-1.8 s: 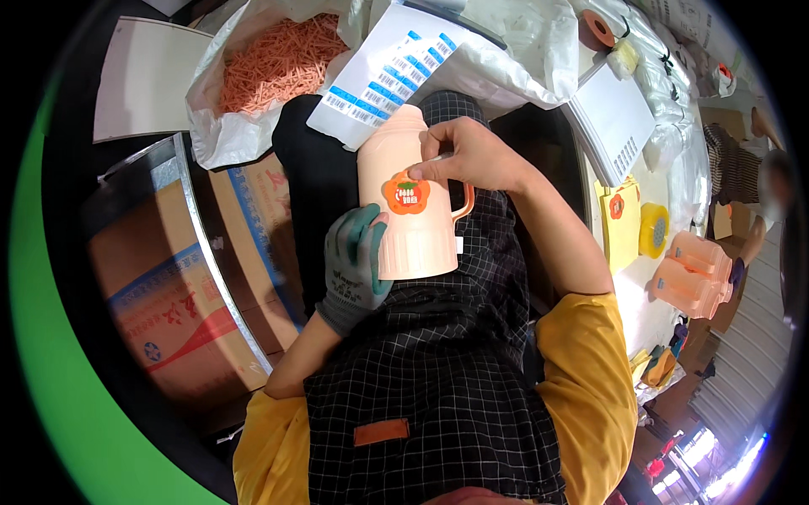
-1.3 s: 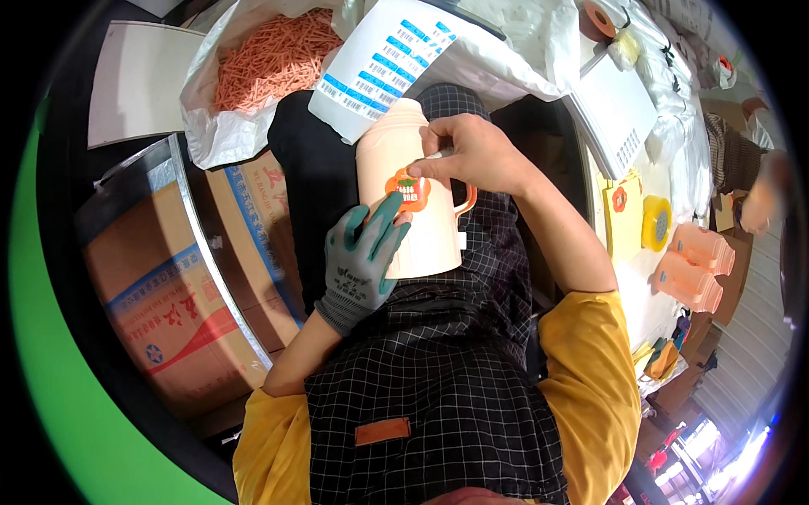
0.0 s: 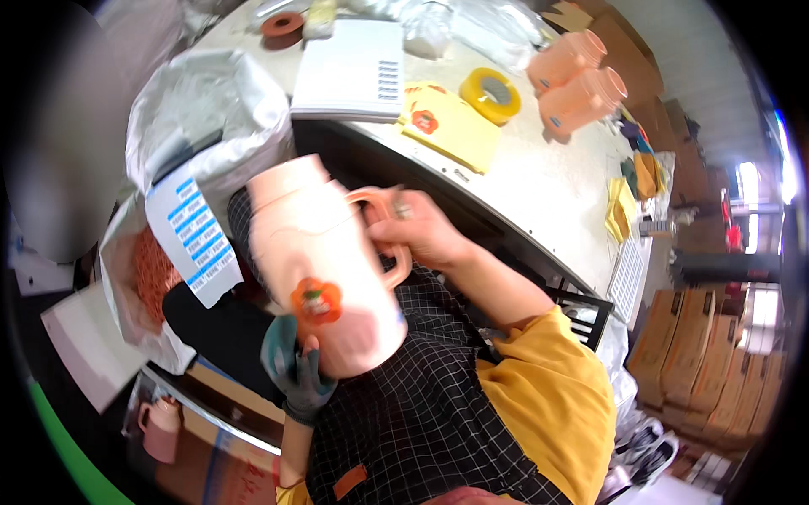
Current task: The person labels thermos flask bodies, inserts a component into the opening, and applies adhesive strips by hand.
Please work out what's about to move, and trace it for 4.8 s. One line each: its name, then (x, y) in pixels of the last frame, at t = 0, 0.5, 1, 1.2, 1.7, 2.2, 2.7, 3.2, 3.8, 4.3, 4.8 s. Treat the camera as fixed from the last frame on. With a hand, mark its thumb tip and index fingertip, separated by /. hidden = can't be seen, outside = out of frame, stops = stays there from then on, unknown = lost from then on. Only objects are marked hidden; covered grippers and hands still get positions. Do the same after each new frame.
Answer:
pink thermos flask body: (326, 268) (583, 142) (574, 113) stops
pink thermos flask body: (161, 431) (161, 431) (161, 431) (161, 431) (150, 432) (136, 435) (148, 405) (190, 338) (97, 323) (216, 324) (222, 310)
small metal knife: (401, 206) (590, 171) hidden hidden hidden hidden (550, 184) stops
orange flower sticker: (316, 300) (559, 130) hidden hidden hidden hidden hidden hidden hidden hidden hidden
pink plastic sprue stick: hidden hidden (143, 435) (143, 435) (143, 435) (143, 435) (107, 444) (169, 400) (93, 359) hidden hidden
translucent plastic ring: hidden hidden hidden hidden hidden hidden hidden hidden hidden (247, 99) (242, 304)
left hand: (328, 348)/(309, 332) (368, 311)/(352, 273) (296, 321)/(251, 301) (207, 363)/(183, 374) (178, 397)/(165, 389) (164, 432)/(147, 444) (252, 369)/(198, 346) (259, 348)/(250, 347) (173, 304)/(111, 332) (284, 319)/(215, 298) (273, 311)/(242, 306)
right hand: (369, 231)/(364, 218) (577, 161)/(588, 160) (539, 156)/(566, 163) (498, 143)/(528, 124) (352, 252)/(334, 220) (333, 250)/(309, 224) (248, 359)/(185, 315) (254, 363)/(204, 325) (205, 142)/(196, 129) (243, 103)/(242, 96) (265, 310)/(240, 295)

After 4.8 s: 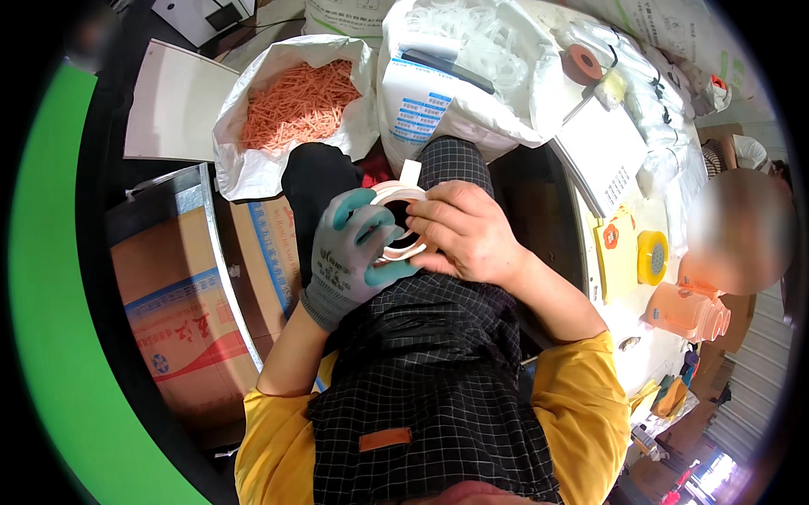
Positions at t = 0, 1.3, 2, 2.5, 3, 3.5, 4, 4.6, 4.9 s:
pink thermos flask body: (398, 222) (410, 234) (410, 234) (410, 234) (410, 234) (410, 234) (419, 240) (401, 247) (411, 240)
strip of blue barcode labels: (418, 105) (410, 105) (430, 97) (434, 96) (431, 98) (414, 108) stops
small blue barcode label: hidden hidden hidden hidden hidden hidden (384, 225) (350, 225) (372, 202)
left hand: (412, 256)/(395, 228) (402, 152)/(380, 101) (422, 100)/(424, 80) (423, 99)/(423, 88) (421, 98)/(424, 80) (386, 157)/(385, 143) (375, 237)/(368, 221) (344, 227)/(336, 226) (330, 236)/(309, 212)
right hand: (416, 252)/(415, 222) (418, 138)/(438, 120) (432, 113)/(427, 102) (431, 114)/(428, 97) (432, 112)/(430, 95) (464, 178)/(458, 168) (445, 324)/(474, 247) (432, 322)/(460, 254) (444, 323)/(472, 241)

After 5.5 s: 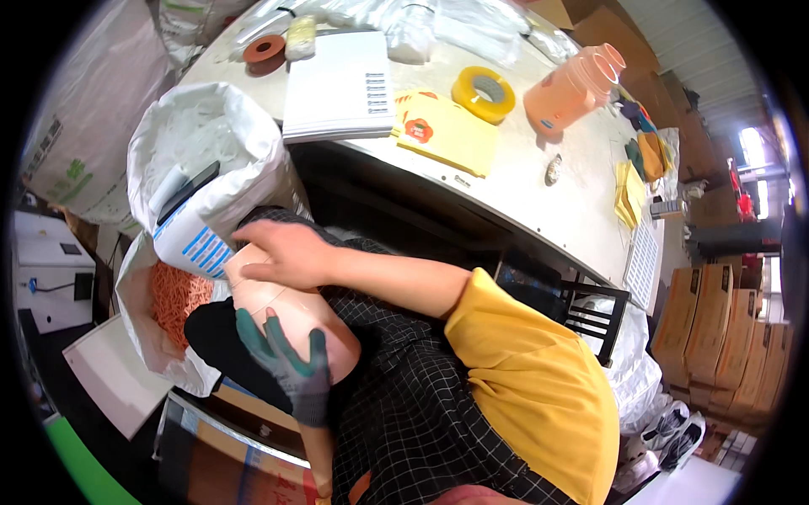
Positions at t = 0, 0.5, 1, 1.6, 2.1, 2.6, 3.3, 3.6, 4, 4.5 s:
pink thermos flask body: (293, 313) (270, 316) (262, 304) (262, 304) (274, 322) (276, 324) (279, 321) (283, 323) (273, 342) (280, 327)
small metal knife: (554, 169) (559, 160) (394, 88) (356, 87) (287, 293) (286, 298) (286, 292) (292, 304) (287, 374) (445, 123)
small black logo sticker: hidden hidden (376, 85) (355, 81) (265, 307) (264, 314) (266, 308) (267, 307) (245, 354) hidden
left hand: (312, 330)/(270, 309) (258, 325)/(224, 317) (395, 157)/(378, 111) (396, 178)/(370, 145) (299, 341)/(273, 340) (306, 345)/(289, 342) (299, 340)/(281, 326) (301, 342)/(282, 328) (211, 318)/(198, 303) (237, 260)/(218, 240)
right hand: (247, 272)/(241, 238) (558, 165)/(562, 156) (393, 91)/(396, 88) (368, 102)/(351, 89) (301, 298)/(267, 302) (300, 301)/(265, 309) (302, 294)/(269, 298) (305, 297)/(270, 295) (306, 372)/(269, 360) (450, 125)/(449, 124)

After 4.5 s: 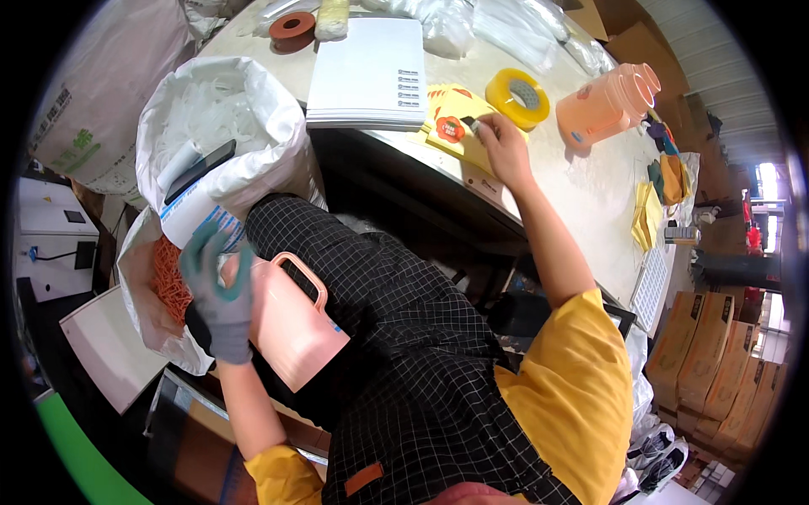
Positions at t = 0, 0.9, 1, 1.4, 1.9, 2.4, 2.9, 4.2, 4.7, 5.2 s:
pink thermos flask body: (288, 321) (264, 291) (264, 291) (264, 291) (276, 319) (281, 312) (286, 327) (602, 96) stops
small metal knife: (474, 124) (469, 130) (487, 139) (436, 166) (285, 267) (285, 267) (309, 242) (588, 159) stops
orange flower sticker: (450, 129) (449, 127) (459, 145) (398, 202) (269, 323) (271, 322) (267, 340) hidden hidden hidden
small blue barcode label: (339, 331) (338, 322) hidden hidden hidden hidden (349, 341) (586, 123) stops
yellow sticker backing sheet: (468, 141) (468, 141) (468, 141) (468, 141) (468, 141) (468, 141) (468, 141) (468, 141) (472, 133) (446, 204)
left hand: (247, 249)/(228, 228) (443, 146)/(445, 115) (438, 147)/(441, 112) (415, 281)/(415, 225) (342, 347)/(276, 344) (341, 347)/(289, 330) (306, 379)/(279, 366) (382, 318)/(359, 281) (385, 322)/(366, 286) (391, 320)/(370, 284)
right hand: (479, 126)/(477, 124) (457, 129)/(474, 126) (466, 139)/(480, 136) (412, 182)/(424, 173) (274, 300)/(280, 274) (273, 303)/(272, 267) (291, 271)/(298, 253) (514, 162)/(533, 142) (484, 160)/(484, 156) (464, 197)/(463, 196)

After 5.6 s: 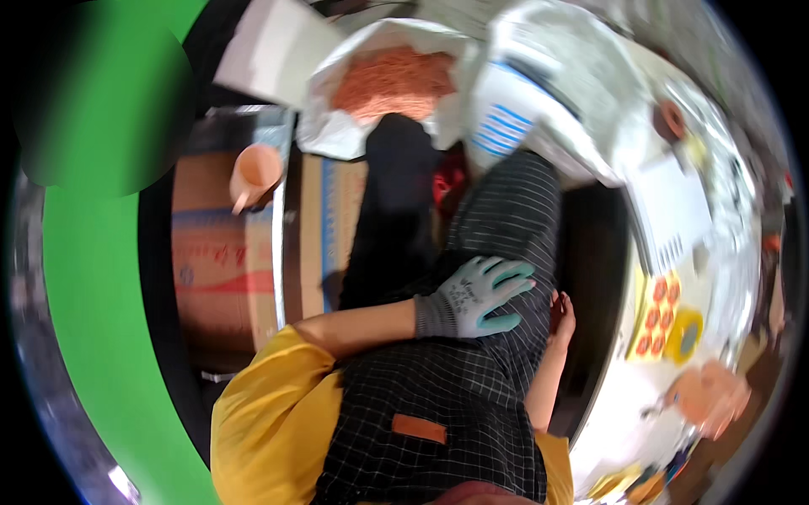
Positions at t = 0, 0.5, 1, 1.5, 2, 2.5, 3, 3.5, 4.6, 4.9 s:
pink thermos flask body: (255, 175) (252, 204) (273, 98) (449, 272) (437, 239) (384, 73) (454, 221) (455, 228) (443, 235) (491, 242)
pink plastic sprue stick: hidden hidden (416, 46) (458, 254) (427, 274) hidden hidden hidden hidden hidden
translucent plastic ring: hidden hidden hidden hidden hidden hidden (619, 107) (466, 180) (444, 239) hidden
left hand: (512, 317)/(531, 281) (270, 221)/(265, 209) (251, 174)/(240, 146) (402, 189)/(414, 153) (439, 276)/(431, 261) (416, 126)/(350, 59) (467, 258)/(453, 189) (461, 236)/(457, 193) (455, 201)/(459, 191) (462, 244)/(465, 216)
right hand: (567, 295)/(561, 289) (558, 270)/(562, 259) (442, 217)/(471, 160) (416, 283)/(471, 223) (416, 266)/(445, 216) (412, 150)/(432, 71) (605, 109)/(613, 110) (460, 225)/(470, 192) (450, 264)/(469, 243) (491, 302)/(534, 271)

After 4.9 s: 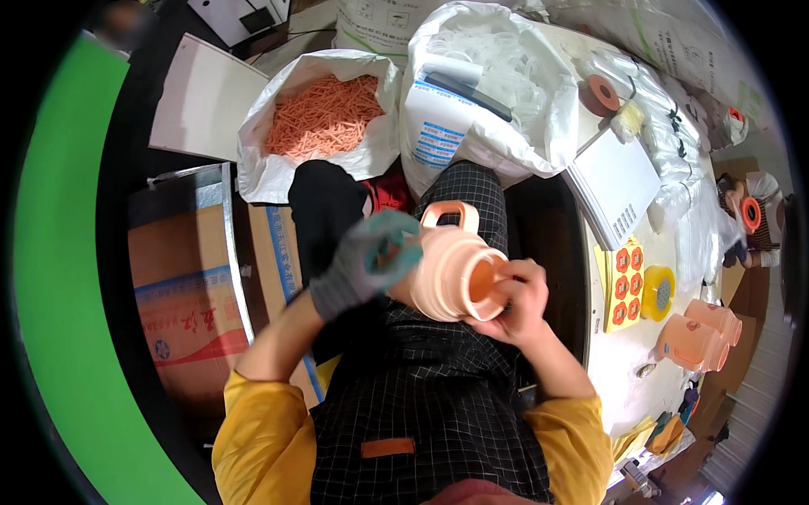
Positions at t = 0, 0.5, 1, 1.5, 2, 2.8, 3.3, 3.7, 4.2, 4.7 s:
pink thermos flask body: (445, 269) (421, 296) (422, 305) (433, 272) (411, 258) (406, 274) (401, 245) (420, 248) (422, 226) (422, 226)
small metal knife: (646, 370) (646, 370) (646, 370) (646, 370) (646, 370) (646, 370) (666, 354) (657, 367) (634, 230) (653, 229)
small blue barcode label: hidden hidden hidden (331, 191) (345, 239) hidden hidden hidden hidden hidden
small black logo sticker: hidden hidden hidden hidden hidden hidden hidden hidden (627, 211) (651, 215)
left hand: (418, 267)/(416, 239) (423, 134)/(403, 109) (394, 191)/(383, 158) (334, 207)/(324, 198) (332, 244)/(333, 243) (342, 282)/(334, 258) (410, 240)/(388, 190) (423, 235)/(419, 191) (583, 262)/(609, 227) (585, 262)/(609, 228)
right hand: (458, 316)/(494, 278) (478, 336)/(490, 284) (482, 351)/(489, 280) (478, 343)/(503, 272) (441, 339)/(469, 280) (408, 215)/(429, 187) (651, 349)/(662, 344) (649, 357)/(654, 363) (626, 234)/(630, 235) (642, 228)/(646, 215)

